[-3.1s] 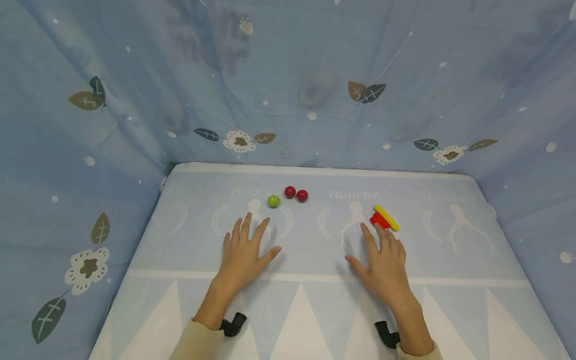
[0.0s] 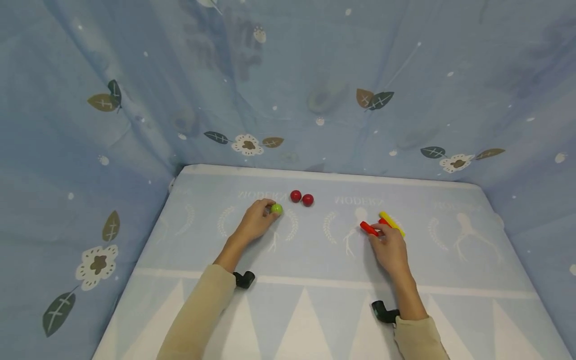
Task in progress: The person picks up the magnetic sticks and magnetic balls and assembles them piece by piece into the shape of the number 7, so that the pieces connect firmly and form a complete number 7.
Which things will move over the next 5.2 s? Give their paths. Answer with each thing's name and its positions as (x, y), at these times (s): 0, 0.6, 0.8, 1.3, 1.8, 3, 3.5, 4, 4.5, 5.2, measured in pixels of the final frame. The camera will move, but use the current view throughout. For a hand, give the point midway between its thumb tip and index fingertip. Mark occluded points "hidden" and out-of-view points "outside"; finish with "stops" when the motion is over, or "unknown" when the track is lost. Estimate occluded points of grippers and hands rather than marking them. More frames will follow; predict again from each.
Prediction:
green magnetic ball: (276, 209) (279, 227) (279, 230) stops
short red magnetic stick: (369, 229) (339, 230) (332, 230) (320, 230) (308, 231) (297, 232) stops
left hand: (274, 209) (277, 227) (276, 229) stops
right hand: (369, 232) (339, 232) (331, 233) (319, 232) (308, 232) (297, 233) (297, 233) (303, 223) (310, 202) (306, 199)

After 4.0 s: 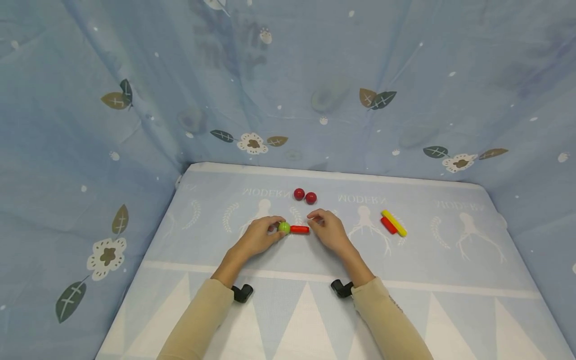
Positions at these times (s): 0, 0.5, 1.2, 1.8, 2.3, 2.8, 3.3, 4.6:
red magnetic ball: (311, 198) (311, 198) (311, 198) (316, 203) (321, 220) (320, 229) (316, 230) (316, 231)
right hand: (306, 220) (313, 200) (309, 197) (314, 202) (319, 219) (317, 230) (313, 231) (328, 231)

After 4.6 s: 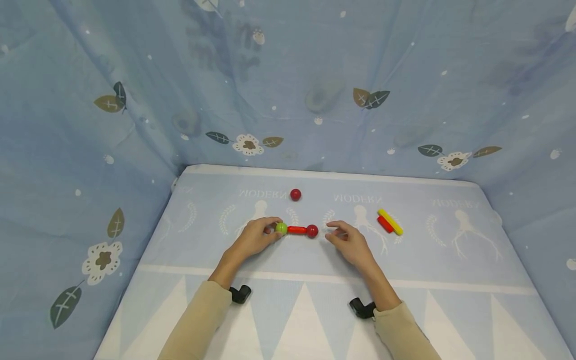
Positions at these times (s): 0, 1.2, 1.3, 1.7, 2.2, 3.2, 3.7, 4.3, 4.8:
short red magnetic stick: (385, 224) (385, 224) (385, 224) (385, 224) (384, 224) (384, 224) (365, 226) (335, 237) (313, 243)
right hand: (324, 231) (361, 234) (364, 233) (383, 227) (390, 226) (387, 229) (368, 231) (339, 242) (316, 247)

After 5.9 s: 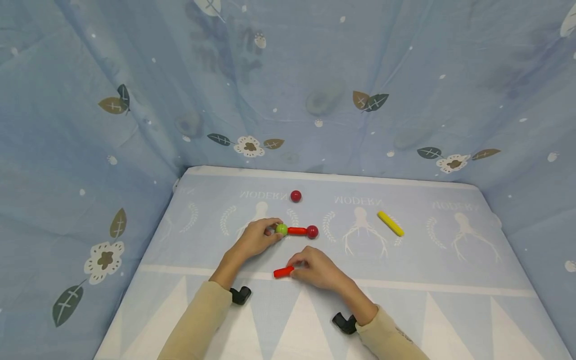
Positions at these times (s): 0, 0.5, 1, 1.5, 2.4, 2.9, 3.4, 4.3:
right hand: (287, 273) (285, 274) (287, 273) (309, 260) (364, 239) (387, 226) (393, 214) (386, 219)

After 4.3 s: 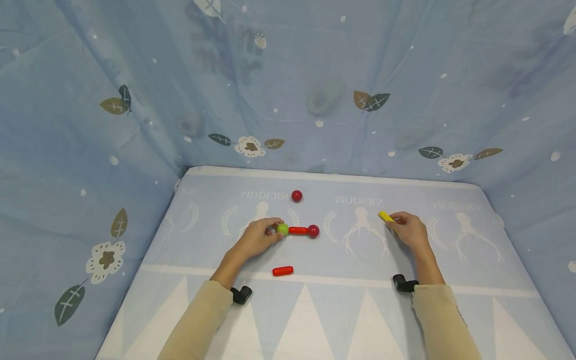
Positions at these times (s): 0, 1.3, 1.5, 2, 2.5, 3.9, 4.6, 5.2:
long yellow magnetic stick: (390, 221) (359, 230) (353, 233) (336, 240) (322, 245) (305, 252) stops
left hand: (281, 230) (281, 231) (281, 231) (281, 231) (281, 230) (281, 231) (276, 227) (281, 259)
right hand: (387, 219) (358, 227) (352, 230) (337, 238) (322, 244) (305, 250) stops

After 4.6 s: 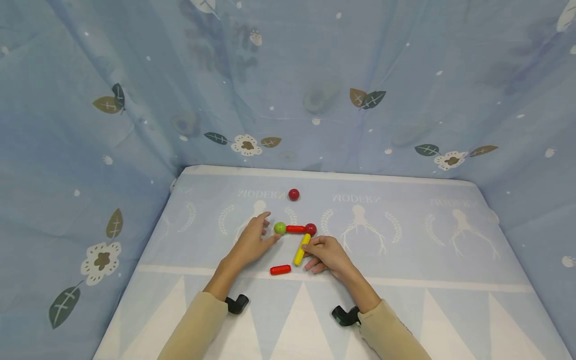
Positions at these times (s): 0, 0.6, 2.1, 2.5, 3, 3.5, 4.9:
short red magnetic stick: (280, 270) (280, 270) (281, 269) (286, 273) (291, 272) (282, 276) (278, 271)
left hand: (273, 225) (278, 258) (282, 272) (287, 274) (290, 275) (284, 278) (277, 267)

